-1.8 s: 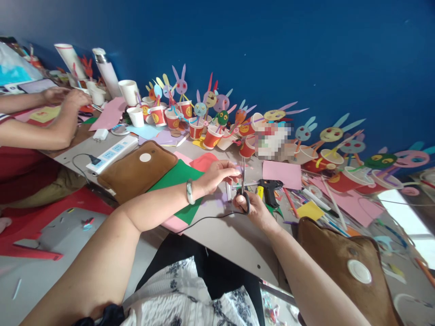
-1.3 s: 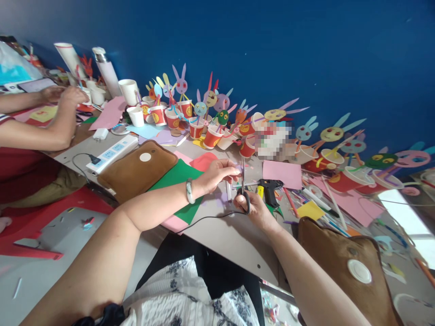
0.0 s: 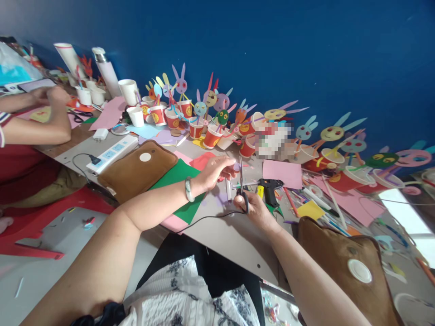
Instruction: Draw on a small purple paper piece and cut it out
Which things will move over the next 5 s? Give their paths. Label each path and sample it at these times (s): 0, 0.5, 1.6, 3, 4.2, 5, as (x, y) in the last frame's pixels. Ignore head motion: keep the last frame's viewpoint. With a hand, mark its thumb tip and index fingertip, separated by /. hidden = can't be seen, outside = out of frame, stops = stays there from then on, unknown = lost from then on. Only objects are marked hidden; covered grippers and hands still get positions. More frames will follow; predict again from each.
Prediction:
left hand: (237, 160)/(232, 168) (240, 168)/(234, 172) (238, 167)/(234, 170) (234, 159)/(231, 166) stops

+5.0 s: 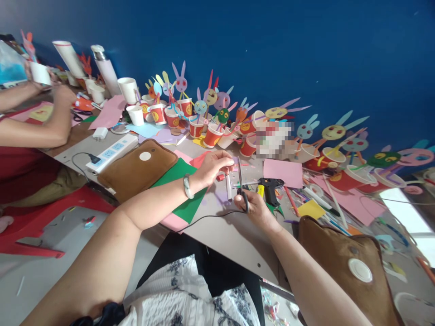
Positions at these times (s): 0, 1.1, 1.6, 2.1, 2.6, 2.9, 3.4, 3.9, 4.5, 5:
black-handled scissors: (241, 187) (266, 182) (261, 181) (251, 186) (250, 184) (251, 183) (251, 185) (231, 192) (222, 201) (284, 182)
tiny purple paper cutout: (233, 167) (244, 186) (243, 186) hidden hidden hidden hidden hidden hidden hidden
left hand: (235, 160)/(229, 162) (245, 180)/(239, 186) (250, 187)/(240, 187) (209, 198)/(209, 198) (207, 202)/(207, 201) (206, 202)/(207, 201) (204, 203)/(206, 199) (208, 204)/(206, 195) (205, 202)/(204, 193) (206, 203)/(203, 191)
right hand: (232, 195)/(243, 205) (247, 186)/(249, 193) (242, 189)/(244, 193) (238, 187)/(247, 194) (238, 187)/(246, 194) (238, 187)/(246, 193) (238, 187)/(246, 193) (236, 200)/(240, 201) (232, 204)/(232, 204) (273, 176)/(277, 185)

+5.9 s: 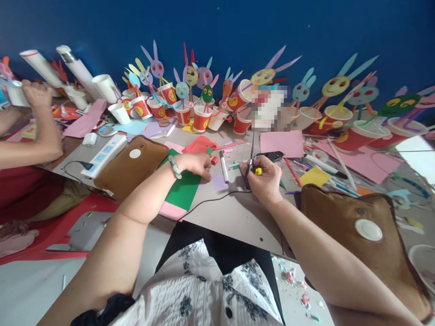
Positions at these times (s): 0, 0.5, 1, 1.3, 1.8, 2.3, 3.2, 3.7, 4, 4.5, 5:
black-handled scissors: (251, 163) (236, 169) (230, 174) (228, 174) (241, 161) (235, 166) (255, 158) (254, 158) (252, 159) (250, 160) (258, 158)
small purple paper piece: (219, 183) (219, 183) (222, 177) (220, 173) (226, 162) (225, 162) (235, 160) (234, 163) (235, 158) (231, 167) (239, 162)
left hand: (209, 180)/(202, 174) (224, 184)/(221, 173) (225, 184)/(220, 178) (225, 183)/(221, 179) (237, 171)/(227, 168) (238, 169)/(230, 166) (234, 162)/(228, 163) (232, 142)/(228, 158) (240, 167)/(229, 163) (237, 162)/(232, 161) (240, 160)/(232, 166)
right hand: (244, 165)/(253, 171) (240, 174)/(245, 176) (237, 178)/(241, 179) (235, 179)/(237, 180) (236, 170)/(240, 173) (236, 173)/(238, 174) (243, 165)/(242, 167) (239, 165)/(243, 169) (238, 165)/(242, 170) (236, 166)/(237, 169) (241, 162)/(243, 165)

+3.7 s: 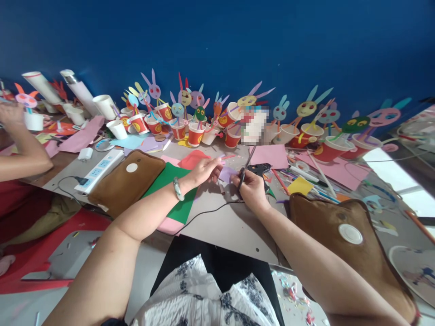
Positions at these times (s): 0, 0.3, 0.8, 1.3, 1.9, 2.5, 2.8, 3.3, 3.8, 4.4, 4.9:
left hand: (224, 156)/(221, 171) (232, 179)/(222, 175) (229, 174)/(225, 173) (232, 173)/(225, 178) (231, 170)/(227, 173) (233, 171)/(224, 174) (233, 175)/(224, 175) (232, 173)/(224, 168) (229, 171)/(222, 164) (234, 174)/(227, 172) (231, 171)/(225, 173)

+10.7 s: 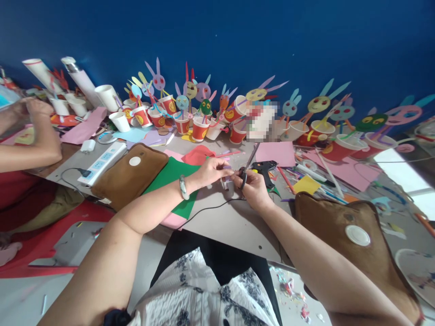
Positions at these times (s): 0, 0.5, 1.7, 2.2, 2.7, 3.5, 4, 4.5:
small purple paper piece: (228, 169) (226, 158) (221, 158) (231, 178) (231, 178) (231, 170) stops
left hand: (239, 172)/(229, 174) (229, 154)/(223, 160) (223, 149)/(217, 152) (241, 172)/(231, 173) (235, 171)/(230, 173) (239, 166)/(229, 170) (234, 164)/(227, 167) (238, 167)/(229, 168)

